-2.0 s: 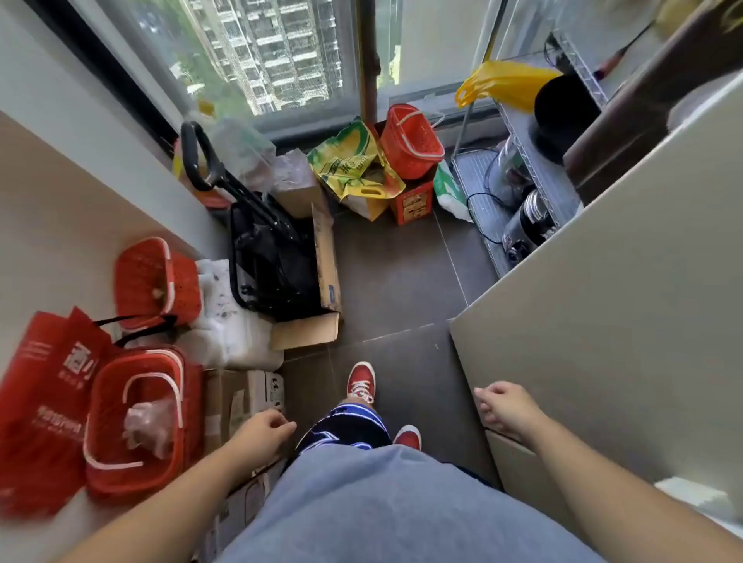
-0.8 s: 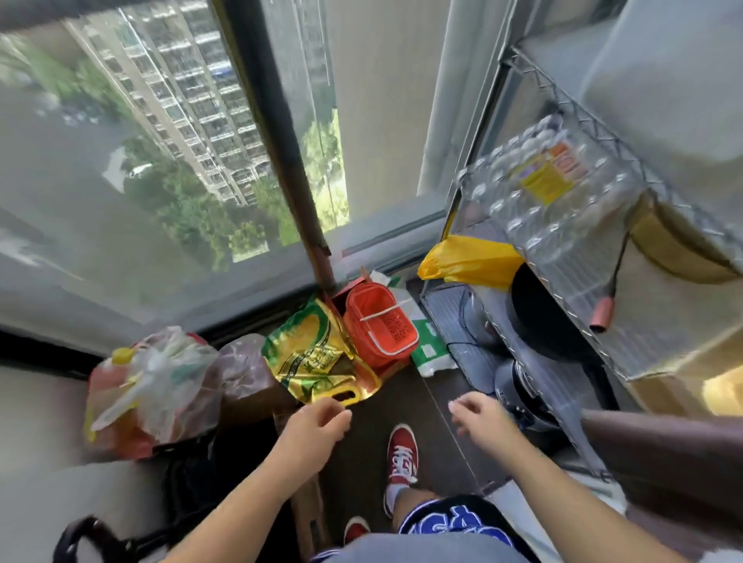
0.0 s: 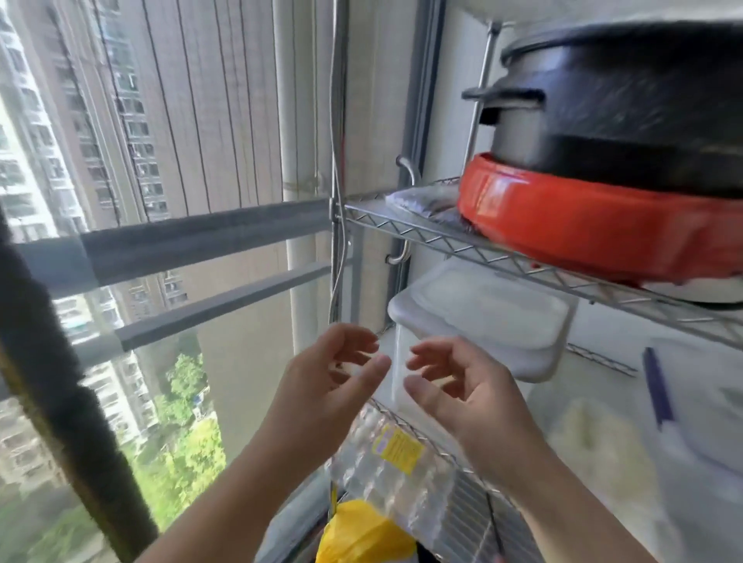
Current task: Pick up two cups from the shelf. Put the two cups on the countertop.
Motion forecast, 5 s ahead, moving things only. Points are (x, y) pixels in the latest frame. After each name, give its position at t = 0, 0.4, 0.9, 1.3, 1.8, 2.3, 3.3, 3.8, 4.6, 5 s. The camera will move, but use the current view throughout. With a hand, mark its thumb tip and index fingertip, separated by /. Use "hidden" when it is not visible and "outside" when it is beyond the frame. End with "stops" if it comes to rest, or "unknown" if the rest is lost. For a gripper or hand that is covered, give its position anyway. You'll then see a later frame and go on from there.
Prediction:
small white patterned mug with handle: hidden outside outside outside outside outside (537, 483) outside hidden hidden
left hand: (386, 361)/(379, 348) (462, 157)/(446, 134) outside outside outside outside (491, 528)/(474, 469) outside unknown
right hand: (409, 383)/(409, 352) (510, 155)/(531, 106) outside outside outside outside outside unknown

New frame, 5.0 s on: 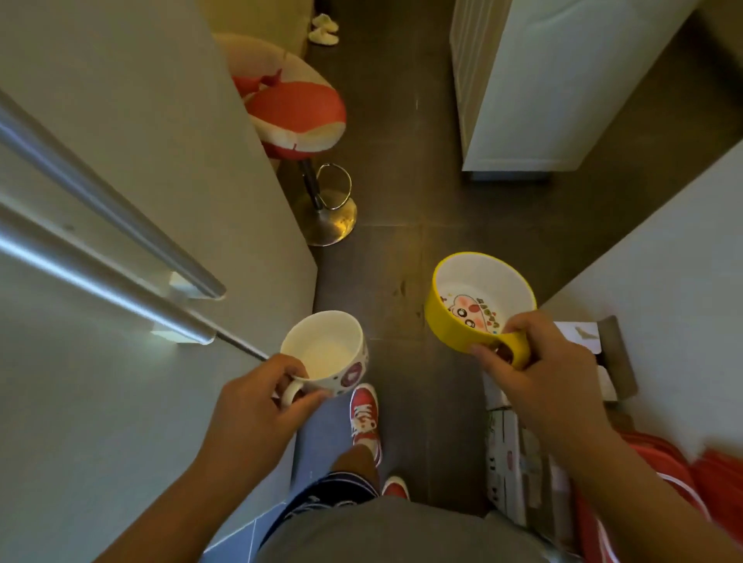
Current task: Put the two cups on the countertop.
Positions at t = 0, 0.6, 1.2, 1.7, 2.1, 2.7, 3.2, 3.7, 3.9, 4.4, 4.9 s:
small white patterned mug with handle: (326, 353) (414, 130) (488, 39) (499, 4) outside outside outside outside outside outside outside
yellow cartoon mug: (479, 304) (511, 161) (569, 83) (576, 5) outside outside outside outside outside outside outside
left hand: (328, 397)/(311, 389) (415, 148)/(406, 142) (487, 46)/(480, 46) (493, 12)/(489, 8) outside outside outside outside outside outside outside
right hand: (473, 354)/(493, 328) (499, 183)/(518, 177) (553, 105)/(571, 94) (561, 26)/(579, 11) (622, 14)/(639, 12) outside outside outside outside outside outside

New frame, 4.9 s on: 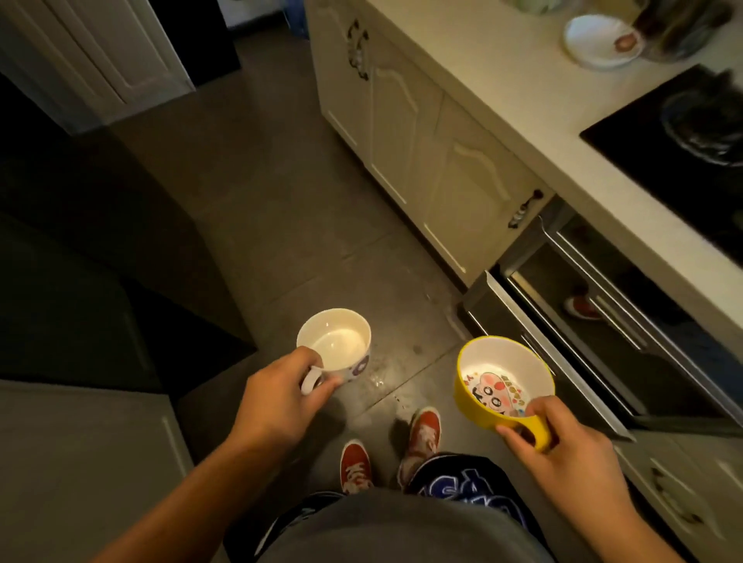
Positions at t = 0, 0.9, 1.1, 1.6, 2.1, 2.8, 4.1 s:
small white patterned mug with handle: (334, 346) (277, 156) (246, 122) (286, 19) outside outside outside
yellow cartoon mug: (503, 384) (372, 134) (350, 106) (385, 62) outside outside outside
left hand: (339, 382)/(323, 370) (293, 183)/(283, 166) (259, 144)/(249, 129) (287, 35)/(280, 24) outside outside outside
right hand: (498, 439)/(521, 420) (375, 132)/(385, 114) (345, 99)/(353, 80) (367, 42)/(376, 27) outside outside outside

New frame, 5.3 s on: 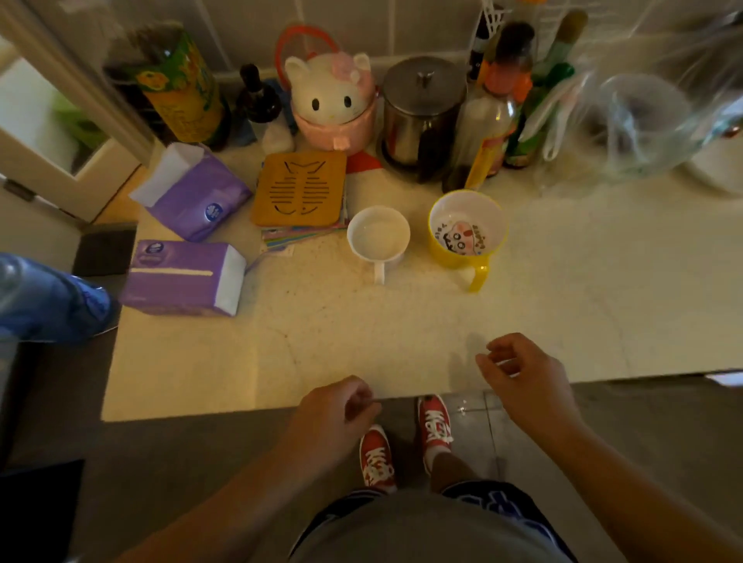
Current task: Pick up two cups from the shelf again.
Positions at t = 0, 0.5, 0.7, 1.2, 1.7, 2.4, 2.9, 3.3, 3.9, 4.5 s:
left hand: (381, 405)/(378, 396) (355, 481)/(347, 482) (381, 478)/(371, 479) outside outside outside outside outside outside outside
right hand: (477, 359)/(485, 350) (514, 525)/(519, 526) outside outside outside outside outside outside outside outside

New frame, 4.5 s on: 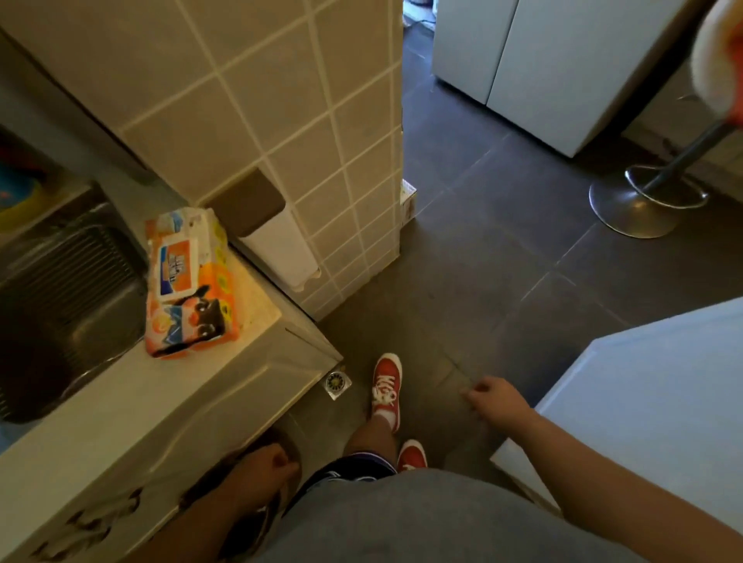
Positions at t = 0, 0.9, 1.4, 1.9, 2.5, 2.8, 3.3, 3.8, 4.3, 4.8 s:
left hand: (294, 466)/(285, 476) (503, 183)/(496, 186) (466, 145)/(461, 149) (485, 56)/(478, 63) outside/(465, 3) (420, 8)/(418, 15) outside outside outside outside
right hand: (462, 392)/(466, 398) (618, 296)/(626, 307) (595, 127)/(603, 135) (613, 66)/(620, 69) outside outside outside outside outside outside

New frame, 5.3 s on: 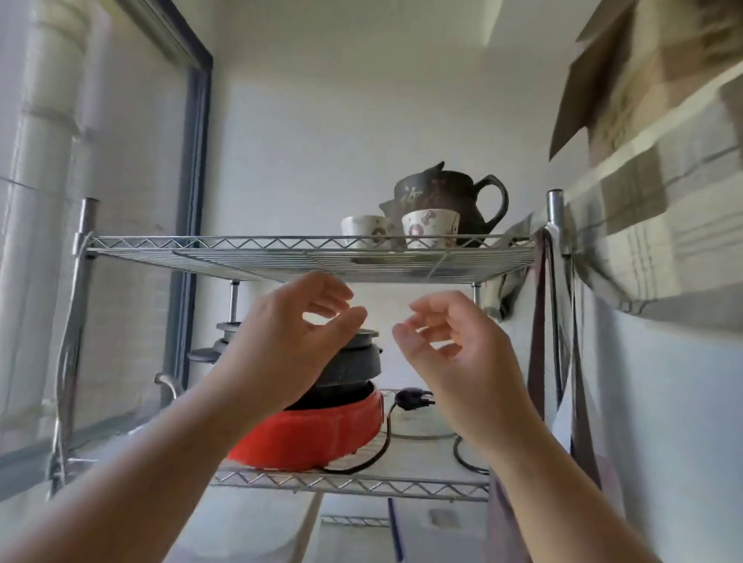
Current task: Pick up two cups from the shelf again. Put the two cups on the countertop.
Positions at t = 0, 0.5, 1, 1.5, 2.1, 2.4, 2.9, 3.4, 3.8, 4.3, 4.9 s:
white patterned handleless cup: (365, 232) (365, 232) (376, 228) (360, 198) (347, 360) outside outside hidden hidden hidden hidden
white patterned handleless cup: (431, 229) (431, 229) (420, 225) (433, 190) (497, 361) outside hidden hidden hidden hidden hidden
left hand: (360, 313)/(357, 302) (388, 203)/(367, 192) (393, 232)/(360, 230) (375, 197)/(362, 202) (349, 374)/(369, 329) outside/(427, 562) outside unknown
right hand: (399, 330)/(406, 311) (431, 204)/(462, 196) (402, 217)/(435, 232) (409, 176)/(433, 180) (486, 358)/(469, 321) outside unknown

